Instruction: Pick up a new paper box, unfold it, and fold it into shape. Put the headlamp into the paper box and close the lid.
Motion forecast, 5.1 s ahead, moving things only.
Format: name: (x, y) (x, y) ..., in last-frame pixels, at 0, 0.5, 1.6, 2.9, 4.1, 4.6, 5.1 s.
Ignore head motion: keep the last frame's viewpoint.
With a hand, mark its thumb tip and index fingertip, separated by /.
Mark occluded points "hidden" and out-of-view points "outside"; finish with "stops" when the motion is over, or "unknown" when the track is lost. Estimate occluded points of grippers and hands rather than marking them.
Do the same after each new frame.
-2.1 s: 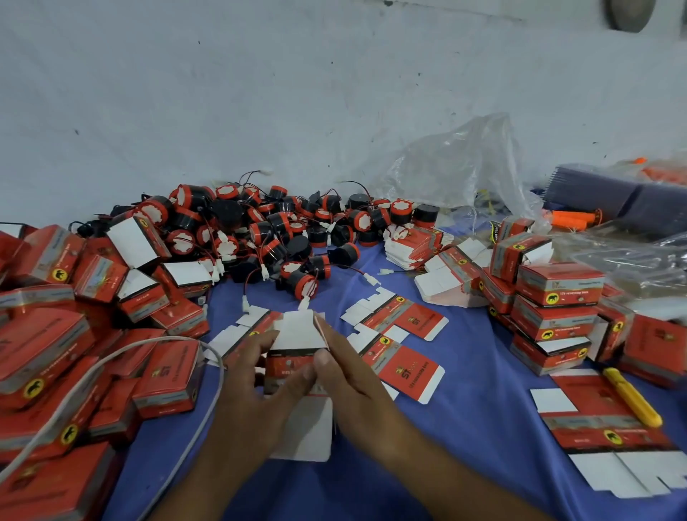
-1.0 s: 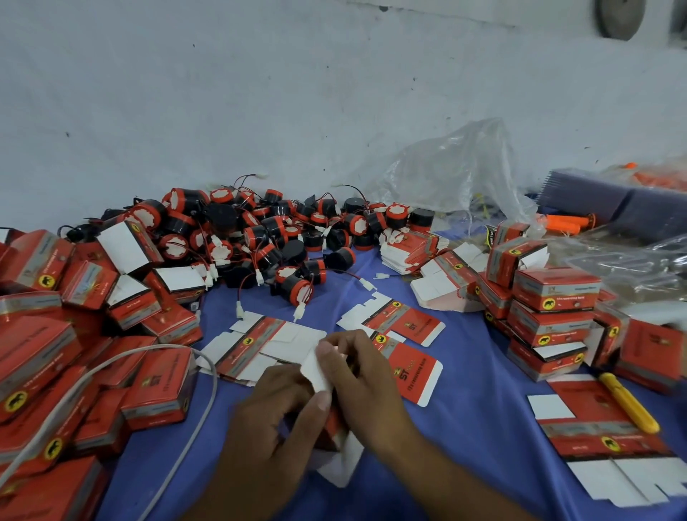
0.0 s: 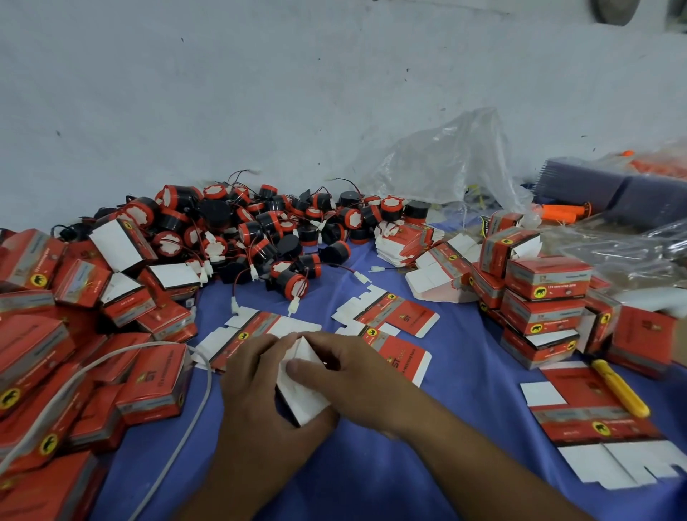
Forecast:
red paper box: (304, 385) (300, 386) (291, 376) (305, 376) (307, 385) (287, 364) (287, 364)
left hand: (334, 395)/(291, 337) (328, 398)/(289, 333) (316, 386)/(287, 329) (285, 372)/(292, 352) (310, 409)/(306, 355) (290, 383)/(280, 385) (293, 382)/(264, 349)
right hand: (291, 354)/(283, 352) (281, 369)/(279, 347) (291, 360)/(270, 337) (326, 349)/(325, 351) (317, 399)/(305, 352) (296, 371)/(324, 362) (281, 286)/(296, 278)

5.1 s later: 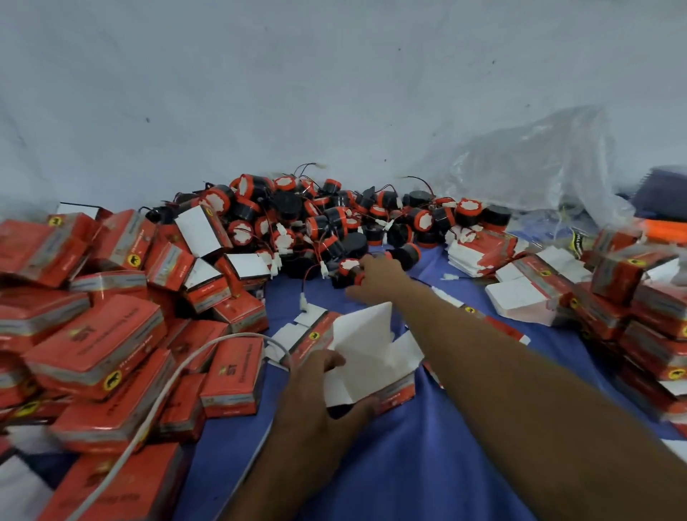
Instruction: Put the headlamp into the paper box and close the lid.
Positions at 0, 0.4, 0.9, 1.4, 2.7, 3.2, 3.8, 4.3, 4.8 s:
red paper box: (370, 376) (366, 372) (390, 393) (381, 388) (385, 396) (389, 399) (386, 395) (387, 388) (383, 384)
red and black headlamp: (362, 276) (402, 241) (431, 337) (375, 398) (390, 397) stops
left hand: (377, 397)/(347, 357) (377, 398)/(345, 364) (399, 424)/(372, 366) (395, 418)/(390, 369) (395, 422)/(388, 381) (391, 425)/(390, 387) (378, 404)/(378, 375) (377, 392)/(365, 361) (367, 386)/(378, 377)
right hand: (351, 286)/(366, 280) (399, 242)/(413, 234) (423, 352)/(408, 302) (374, 401)/(371, 403) (414, 364)/(410, 376) (415, 388)/(420, 407) (396, 374)/(393, 347) (403, 371)/(403, 391) (422, 340)/(411, 342)

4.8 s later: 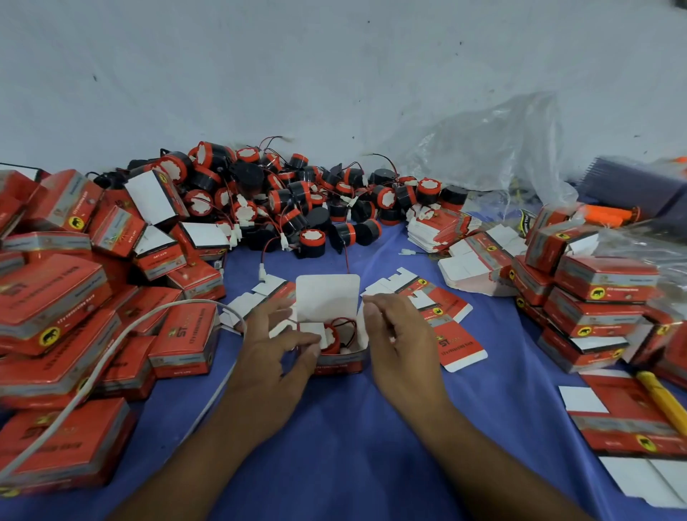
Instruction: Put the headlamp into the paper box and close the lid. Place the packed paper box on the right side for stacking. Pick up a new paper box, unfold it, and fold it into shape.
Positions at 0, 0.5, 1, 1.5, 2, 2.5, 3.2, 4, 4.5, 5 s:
red paper box: (331, 344) (326, 347) (330, 346) (328, 354) (327, 351) (335, 351) (368, 348) (426, 285) (561, 209) (561, 209)
red paper box: (447, 337) (447, 337) (447, 337) (447, 337) (447, 337) (447, 337) (447, 337) (447, 337) (420, 325) (425, 272)
left hand: (316, 346)/(326, 337) (312, 344)/(324, 337) (317, 359)/(324, 325) (311, 341)/(328, 321) (319, 363)/(320, 329) (326, 369)/(331, 326) (330, 360)/(338, 327) (311, 356)/(310, 319) (313, 353)/(313, 331) (316, 334)/(302, 286)
right hand: (367, 302)/(359, 305) (339, 332)/(331, 335) (336, 345)/(330, 320) (337, 341)/(328, 324) (334, 352)/(322, 331) (348, 359)/(333, 346) (344, 361)/(345, 362) (409, 294)/(416, 282) (396, 312)/(421, 294) (415, 272)/(414, 259)

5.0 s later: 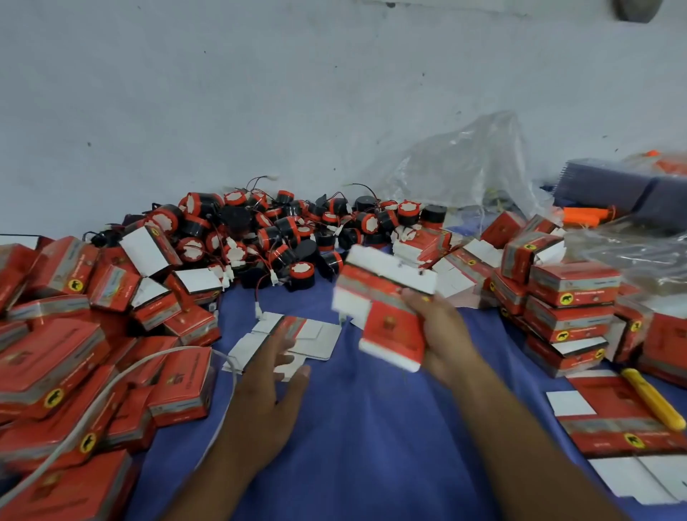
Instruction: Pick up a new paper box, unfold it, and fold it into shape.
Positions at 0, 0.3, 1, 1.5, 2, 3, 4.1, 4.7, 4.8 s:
red paper box: (384, 304) (294, 358) (292, 364) (288, 365) (294, 369) (304, 349) (314, 370) (323, 381) (321, 378)
stack of flat box blanks: (468, 274) (468, 274) (468, 274) (470, 265) (400, 292) (394, 300) stops
left hand: (305, 366)/(289, 321) (320, 363)/(267, 312) (303, 370)/(285, 326) (297, 362)/(281, 323) (306, 356)/(282, 321) (299, 353)/(285, 322) (310, 358)/(302, 318) (303, 357)/(308, 322) (301, 357)/(297, 315)
right hand: (395, 295)/(393, 283) (301, 378)/(285, 342) (336, 307)/(347, 300) (445, 274)/(445, 283) (398, 315)/(394, 330) (306, 374)/(306, 323) (331, 334)/(316, 319) (341, 325)/(324, 336) (343, 324)/(322, 334)

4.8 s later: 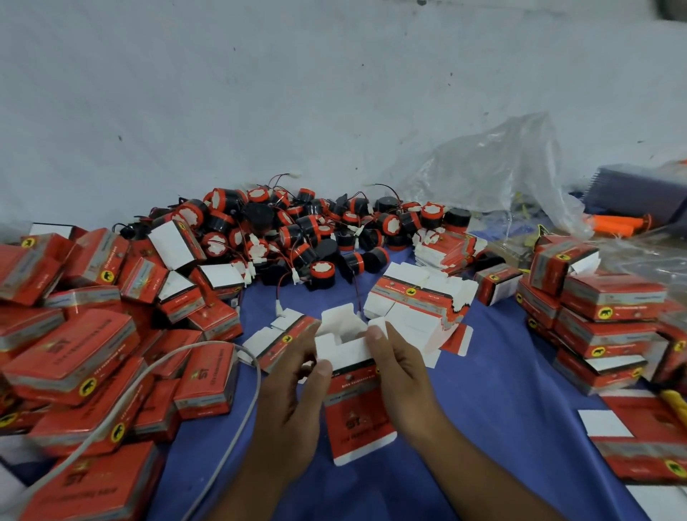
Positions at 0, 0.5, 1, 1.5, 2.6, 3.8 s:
red paper box: (353, 385) (354, 375) (355, 377) (352, 377) (351, 334) (347, 350)
white cable: (182, 348) (164, 348) (126, 369) (141, 363) stops
closed red carton: (207, 379) (179, 355) (168, 359) stops
closed red carton: (73, 356) (73, 356) (27, 381) (49, 373) stops
closed red carton: (90, 414) (90, 414) (36, 452) (62, 440) stops
left hand: (329, 360)/(323, 316) (222, 419)/(237, 376) (182, 454)/(185, 427) (336, 334)/(346, 323) (376, 357)/(338, 304) (365, 362)/(329, 314)
right hand: (370, 328)/(347, 337) (380, 317)/(353, 331) (375, 318)/(352, 338) (366, 321)/(346, 329) (350, 316)/(366, 309) (351, 330)/(345, 301)

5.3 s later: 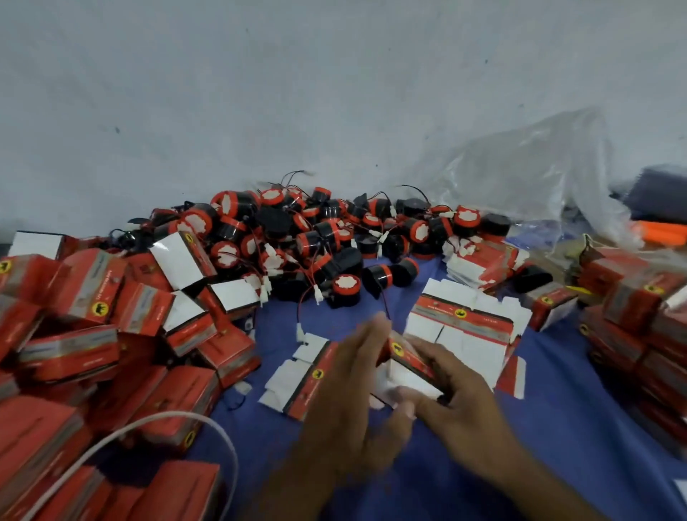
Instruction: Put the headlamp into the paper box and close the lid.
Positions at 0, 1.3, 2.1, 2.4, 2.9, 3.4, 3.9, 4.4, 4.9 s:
red paper box: (406, 371) (372, 377) (376, 382) (374, 380) (381, 387) (381, 401) (373, 380) stops
red and black headlamp: (345, 290) (345, 292) (387, 307) (383, 366) (368, 393) hidden hidden hidden hidden
left hand: (410, 393)/(386, 320) (383, 414)/(342, 358) (376, 411)/(343, 355) (380, 417)/(350, 361) (357, 378)/(366, 367) (366, 385)/(386, 385) (374, 388)/(370, 365) (366, 386)/(370, 353) (368, 383)/(355, 359)
right hand: (394, 387)/(398, 341) (346, 283)/(345, 271) (388, 330)/(386, 291) (384, 383)/(372, 356) (372, 378)/(366, 378) (369, 369)/(367, 363) (386, 382)/(367, 370) (373, 386)/(363, 383) (370, 394)/(366, 405)

